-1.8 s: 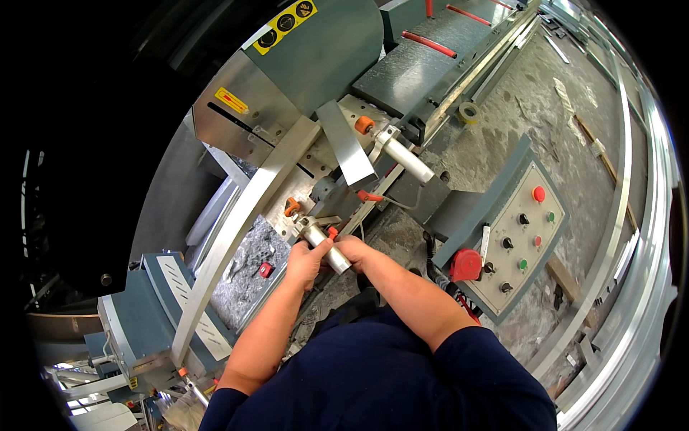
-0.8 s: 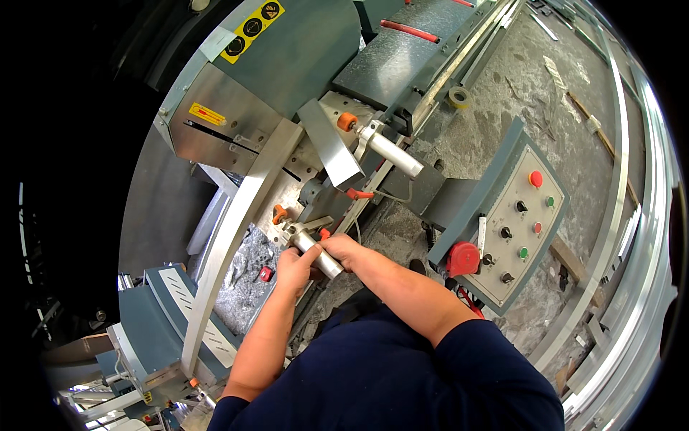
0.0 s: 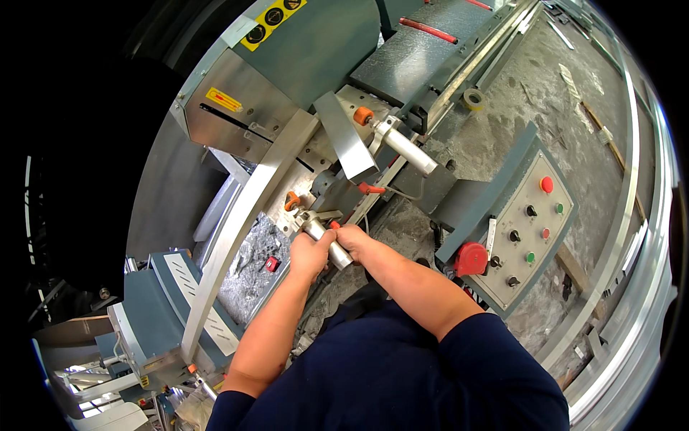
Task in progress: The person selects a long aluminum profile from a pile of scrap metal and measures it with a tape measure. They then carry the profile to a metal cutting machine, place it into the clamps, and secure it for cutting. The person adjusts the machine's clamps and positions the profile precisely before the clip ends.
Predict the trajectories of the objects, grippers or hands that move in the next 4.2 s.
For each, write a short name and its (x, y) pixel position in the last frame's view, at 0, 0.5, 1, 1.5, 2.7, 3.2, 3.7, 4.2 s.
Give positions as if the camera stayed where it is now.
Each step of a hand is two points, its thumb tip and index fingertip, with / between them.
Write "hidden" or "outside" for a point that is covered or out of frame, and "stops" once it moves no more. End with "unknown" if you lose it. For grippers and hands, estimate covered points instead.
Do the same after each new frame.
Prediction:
silver clamp cylinder with orange tip and red lever: (321, 236) (317, 244) (314, 244) (314, 245) (318, 236) (317, 233) (314, 246) (311, 249)
left hand: (331, 233)/(325, 242) (326, 238)/(322, 244) (322, 238)/(319, 244) (323, 238)/(319, 243) (324, 234)/(323, 232) (325, 225)/(322, 225) (319, 238)/(315, 236) (316, 245)/(315, 246)
right hand: (323, 233)/(321, 237) (321, 235)/(323, 240) (319, 245)/(319, 249) (318, 246)/(320, 251) (326, 261)/(326, 260) (324, 260)/(327, 259) (321, 252)/(318, 252) (322, 243)/(321, 250)

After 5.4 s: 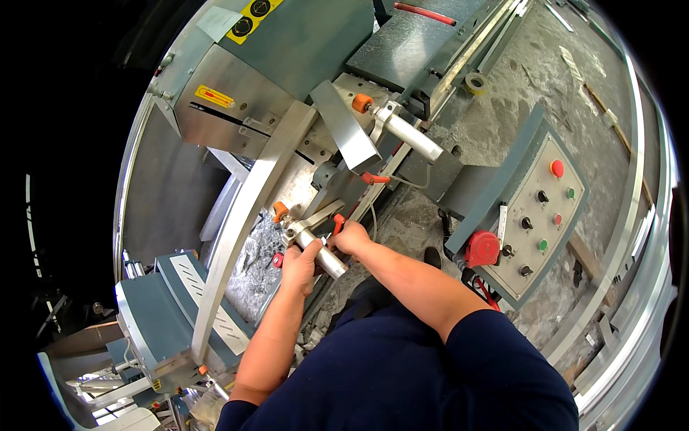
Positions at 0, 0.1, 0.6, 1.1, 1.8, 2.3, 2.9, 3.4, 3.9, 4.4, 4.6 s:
silver clamp cylinder with orange tip and red lever: (312, 246) (312, 246) (312, 245) (323, 236) (319, 239) (323, 232) (325, 225) (326, 226) (325, 227) (326, 223) (323, 219)
left hand: (318, 241)/(316, 241) (317, 239)/(317, 240) (319, 241)/(319, 242) (329, 231)/(323, 232) (325, 232)/(321, 236) (331, 227)/(325, 236) (333, 216)/(331, 220) (333, 216)/(331, 219) (330, 215)/(328, 220) (322, 235)/(333, 245) (330, 225)/(341, 235)
right hand: (328, 239)/(333, 238) (327, 239)/(331, 238) (332, 219)/(339, 222) (360, 203)/(364, 211) (343, 213)/(343, 234) (342, 209)/(333, 224) (323, 229)/(322, 232) (324, 229)/(321, 234) (327, 228)/(323, 233) (336, 214)/(335, 234) (331, 227)/(341, 243)

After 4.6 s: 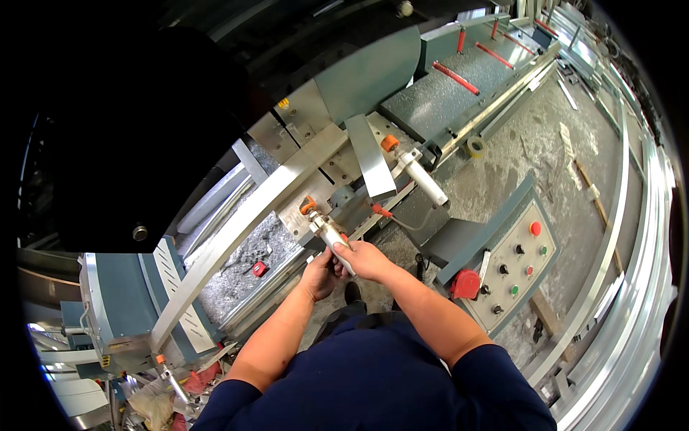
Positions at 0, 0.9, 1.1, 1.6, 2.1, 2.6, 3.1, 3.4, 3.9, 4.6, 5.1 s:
silver clamp cylinder with orange tip and red lever: (172, 380) (172, 380) (172, 380) (172, 380) (172, 380) (176, 375) (184, 374) (189, 377) (177, 378) (182, 374) (184, 372)
small dark hex key: hidden (381, 261) (403, 277) (383, 273) (316, 332) (229, 366) hidden hidden hidden hidden hidden
left hand: (330, 244)/(338, 255) (339, 242)/(342, 257) (325, 265)/(326, 277) (274, 343)/(281, 348) (184, 396)/(180, 401) (190, 384)/(185, 384) (189, 386)/(184, 383) (194, 390)/(188, 385) (187, 388)/(184, 383) (196, 381)/(195, 383) (196, 381)/(194, 383)
right hand: (336, 245)/(339, 262) (369, 268)/(385, 265) (404, 273)/(406, 274) (382, 275)/(382, 273) (313, 329)/(320, 330) (225, 373)/(235, 366) (199, 380)/(203, 380) (205, 382)/(209, 382) (204, 379)/(208, 374) (201, 376)/(206, 375) (216, 373)/(216, 370)

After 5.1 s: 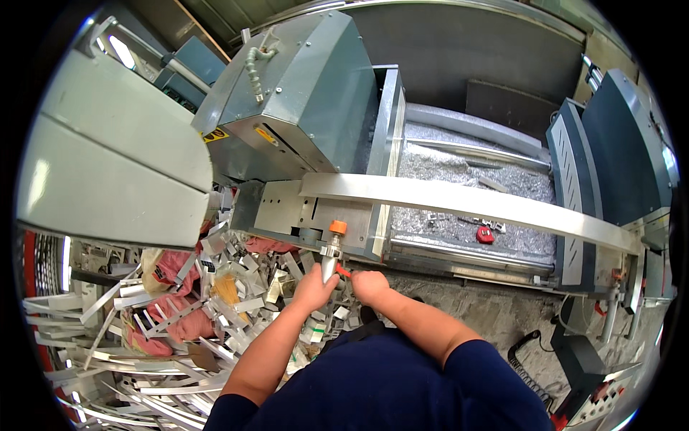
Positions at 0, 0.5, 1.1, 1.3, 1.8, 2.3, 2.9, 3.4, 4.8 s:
short aluminum offcut: (634, 283) (634, 283) (634, 283) (634, 283) (634, 283) (634, 283) (638, 278) (612, 302) hidden
small dark hex key: hidden hidden hidden hidden hidden (554, 393) hidden hidden (570, 397)
left hand: (337, 277)/(322, 274) (337, 288)/(329, 283) (308, 293)/(316, 300) (308, 338)/(302, 348) (337, 322)/(332, 327) (363, 338)/(358, 336) (445, 360)/(433, 356) (412, 384)/(404, 389) (397, 349)/(395, 349)
right hand: (358, 284)/(360, 280) (379, 298)/(389, 289) (402, 297)/(411, 294) (449, 307)/(458, 311) (470, 316)/(473, 318) (551, 391)/(554, 390) (624, 298)/(639, 292) (618, 351)/(610, 327) (565, 402)/(567, 394)

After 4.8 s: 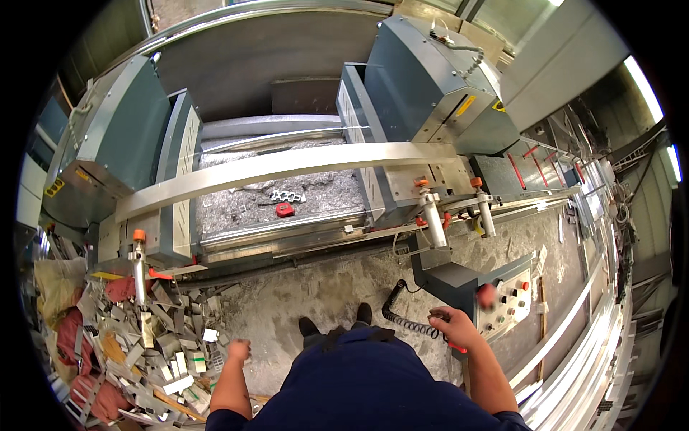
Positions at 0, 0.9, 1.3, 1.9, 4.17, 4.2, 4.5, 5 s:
small dark hex key: (437, 315) (423, 294) (422, 302) (426, 303) hidden hidden hidden hidden
left hand: (249, 341)/(249, 343) (277, 376)/(276, 378) (281, 361)/(280, 363) (275, 353)/(273, 355) (287, 368)/(285, 371) (288, 367)/(285, 371) (284, 366)/(283, 369) (282, 364)/(281, 367)
right hand: (431, 321)/(432, 314) (419, 302)/(416, 293) (417, 309)/(414, 297) (421, 311)/(420, 300) (420, 227)/(432, 215) stops

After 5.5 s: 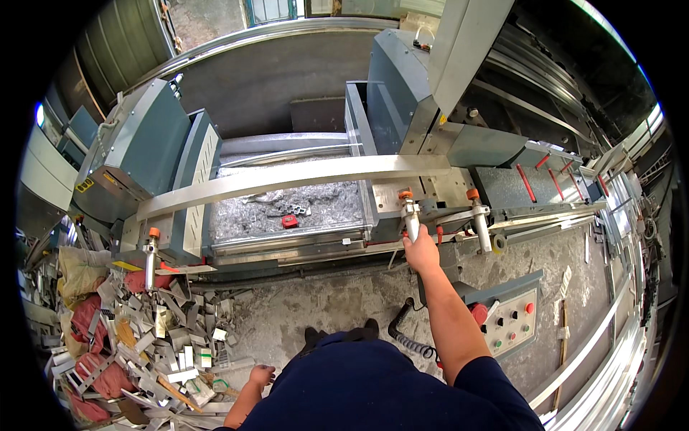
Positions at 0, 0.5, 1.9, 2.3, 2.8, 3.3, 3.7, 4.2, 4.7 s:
left hand: (275, 368)/(273, 371) (276, 367)/(274, 369) (277, 365)/(276, 367) (277, 365)/(276, 367) (277, 367)/(276, 369) (278, 366)/(277, 369) (273, 317)/(252, 288) (342, 408)/(299, 382) (346, 362)/(293, 388)

